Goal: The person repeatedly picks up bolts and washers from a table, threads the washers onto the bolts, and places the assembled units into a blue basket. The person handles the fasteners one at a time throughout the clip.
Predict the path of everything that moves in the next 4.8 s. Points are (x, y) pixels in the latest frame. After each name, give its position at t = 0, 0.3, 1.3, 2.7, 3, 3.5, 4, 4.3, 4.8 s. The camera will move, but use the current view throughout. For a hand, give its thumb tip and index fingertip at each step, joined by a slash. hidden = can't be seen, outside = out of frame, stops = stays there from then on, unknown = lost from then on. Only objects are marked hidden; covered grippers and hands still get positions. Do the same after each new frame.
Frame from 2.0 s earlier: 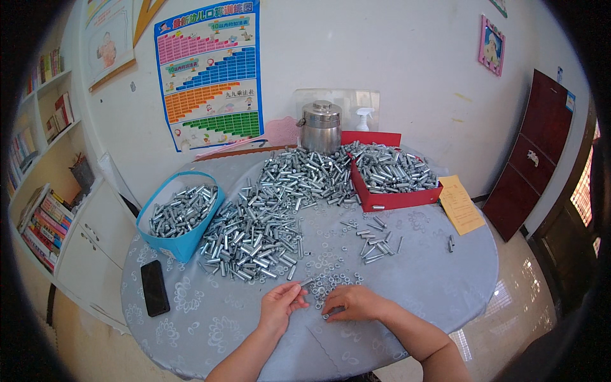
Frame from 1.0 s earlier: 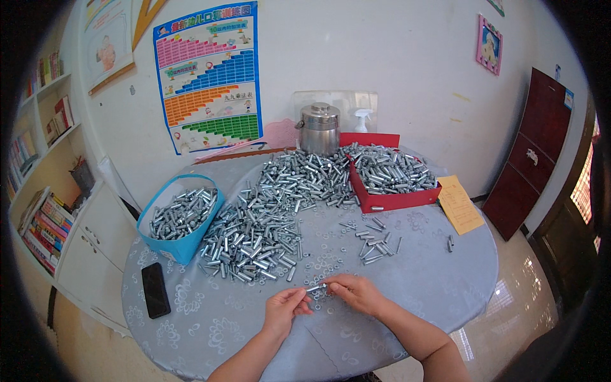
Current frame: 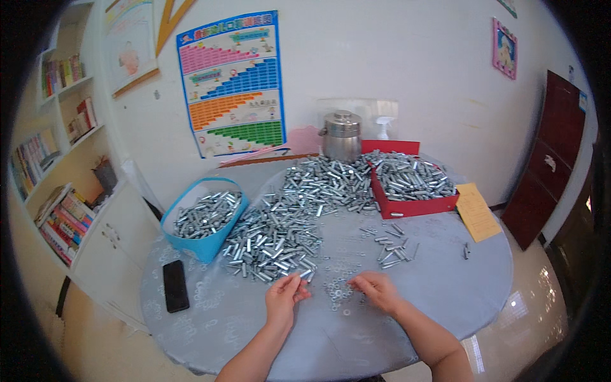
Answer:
silver sleeve anchor bolt: (304, 274) (239, 247) hidden hidden hidden hidden hidden hidden hidden
silver sleeve anchor bolt: hidden hidden hidden (332, 294) (337, 296) (319, 286) (320, 287) stops
left hand: (294, 278)/(298, 275) (229, 242)/(230, 239) (287, 280)/(293, 275) (337, 302)/(335, 293) (339, 303)/(337, 294) (321, 288)/(318, 276) (317, 285)/(315, 278) stops
right hand: (357, 280)/(351, 284) (371, 265)/(365, 268) (395, 253)/(393, 249) (357, 278)/(358, 266) (347, 289)/(348, 279) (350, 316)/(349, 309) (352, 316)/(349, 310) (351, 316)/(346, 310) (345, 304)/(346, 301)

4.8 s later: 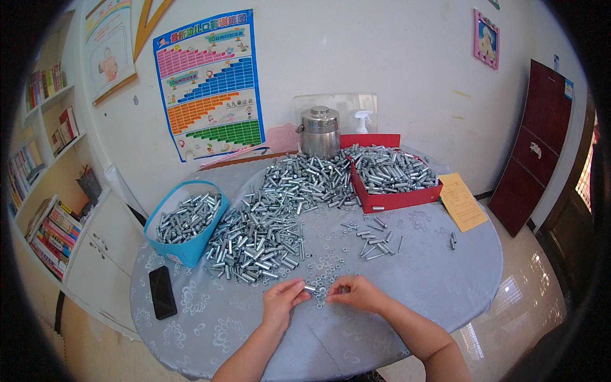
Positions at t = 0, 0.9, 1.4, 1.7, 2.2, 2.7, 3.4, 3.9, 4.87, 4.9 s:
silver sleeve anchor bolt: (308, 287) (324, 292) (312, 282) (314, 281) (320, 286) (322, 284) (322, 284) (324, 289) (254, 254) (242, 248)
small steel washer: (327, 299) (331, 283) hidden hidden hidden hidden hidden hidden hidden hidden
small steel hex nut: hidden hidden hidden (333, 297) (336, 278) (335, 281) (336, 276) (335, 283) hidden hidden
left hand: (300, 284)/(302, 280) (312, 293)/(320, 294) (302, 286)/(309, 286) (302, 286)/(308, 286) (308, 289)/(313, 290) (308, 290)/(313, 290) (308, 290)/(313, 290) (312, 292)/(316, 293) (251, 262)/(253, 262) (239, 257)/(241, 257)
right hand: (331, 301)/(332, 298) (336, 283)/(332, 277) (337, 294)/(338, 290) (338, 298)/(339, 293) (339, 281)/(339, 277) (340, 287)/(338, 278) (339, 283)/(338, 274) (338, 280)/(337, 285) (348, 265)/(341, 272) (350, 263)/(342, 269)

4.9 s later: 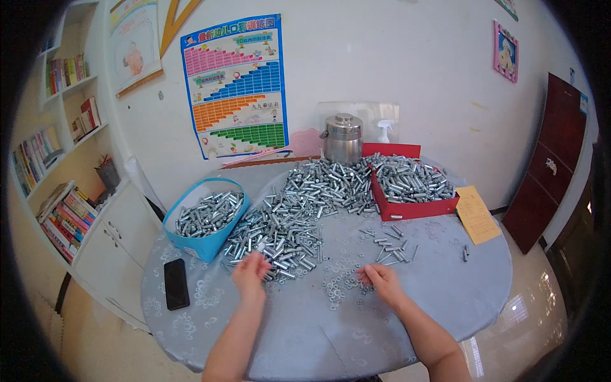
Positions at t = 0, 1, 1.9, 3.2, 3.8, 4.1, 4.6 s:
silver sleeve anchor bolt: hidden hidden (318, 275) (334, 290) (320, 282) (320, 284) (327, 287)
left hand: (257, 255)/(259, 255) (294, 276)/(299, 270) (317, 279)/(318, 267) (336, 298)/(332, 287) (322, 286)/(318, 273) (319, 285)/(317, 275) (316, 284)/(317, 283)
right hand: (366, 268)/(358, 274) (400, 244)/(392, 245) (383, 263)/(384, 257) (342, 293)/(339, 284) (341, 296)/(342, 289) (343, 291)/(344, 286) (341, 290)/(340, 287)

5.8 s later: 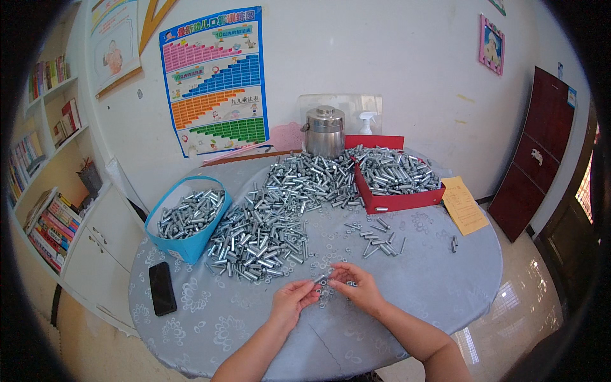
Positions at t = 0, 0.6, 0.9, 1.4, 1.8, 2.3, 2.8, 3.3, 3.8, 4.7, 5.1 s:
silver sleeve anchor bolt: (320, 279) (314, 277) (323, 281) (323, 283) (322, 282) (319, 280) (311, 275) (195, 211) hidden hidden hidden
left hand: (308, 284)/(311, 283) (304, 281)/(308, 281) (309, 285)/(312, 285) (311, 285)/(313, 287) (310, 284)/(312, 286) (306, 282)/(308, 284) (297, 277)/(299, 277) (202, 219)/(197, 211) (274, 277)/(277, 271) (257, 250)/(254, 245) (260, 250)/(257, 249)
right hand: (333, 283)/(331, 274) (333, 289)/(333, 281) (337, 283)/(336, 273) (334, 286)/(336, 279) (340, 277)/(337, 283) (340, 277)/(332, 281) (338, 278)/(328, 281) (359, 256)/(349, 258) (373, 246)/(363, 248) (367, 251)/(360, 252) (364, 254)/(358, 254)

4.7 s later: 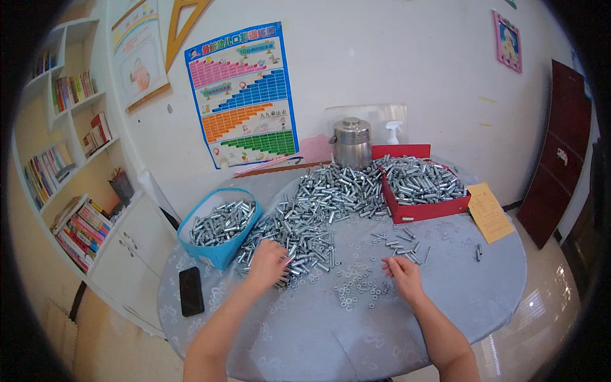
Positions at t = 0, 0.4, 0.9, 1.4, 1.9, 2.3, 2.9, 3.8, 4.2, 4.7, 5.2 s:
silver sleeve anchor bolt: hidden hidden hidden hidden hidden hidden hidden hidden hidden (335, 279) (339, 292)
left hand: (284, 258)/(281, 253) (288, 258)/(285, 257) (288, 254)/(286, 253) (277, 244)/(274, 241) (297, 234)/(294, 231) (298, 233)/(297, 232) (308, 237)/(306, 231) (283, 265)/(283, 257) (297, 266)/(296, 261) (331, 283)/(335, 274) (343, 297)/(341, 291)
right hand: (391, 260)/(384, 261) (387, 263)/(382, 263) (386, 264)/(380, 264) (385, 267)/(381, 265) (384, 267)/(381, 266) (382, 270)/(380, 267) (383, 268)/(381, 266) (383, 271)/(381, 268) (412, 247)/(412, 240) (398, 266)/(398, 261) (368, 286)/(368, 279)

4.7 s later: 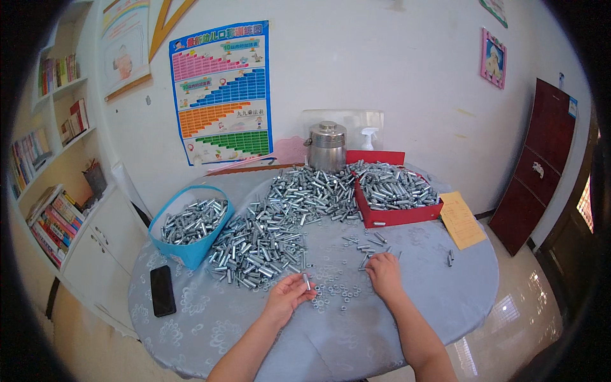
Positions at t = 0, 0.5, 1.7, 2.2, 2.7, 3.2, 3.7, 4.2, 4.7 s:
silver sleeve anchor bolt: (306, 282) (311, 294) (309, 289) (310, 290) (312, 291) (312, 291) (312, 291) (308, 290) (313, 292)
small steel washer: hidden hidden hidden hidden hidden hidden (324, 305) (321, 295) (324, 291)
left hand: (303, 285)/(307, 276) (315, 299)/(313, 293) (308, 293)/(307, 287) stops
right hand: (369, 269)/(369, 265) (340, 289)/(340, 282) (324, 311)/(324, 302) (326, 306)/(328, 299) (325, 306)/(324, 300) (325, 305)/(327, 300) (327, 307)/(328, 301) (326, 298)/(325, 292) (328, 293)/(327, 288)

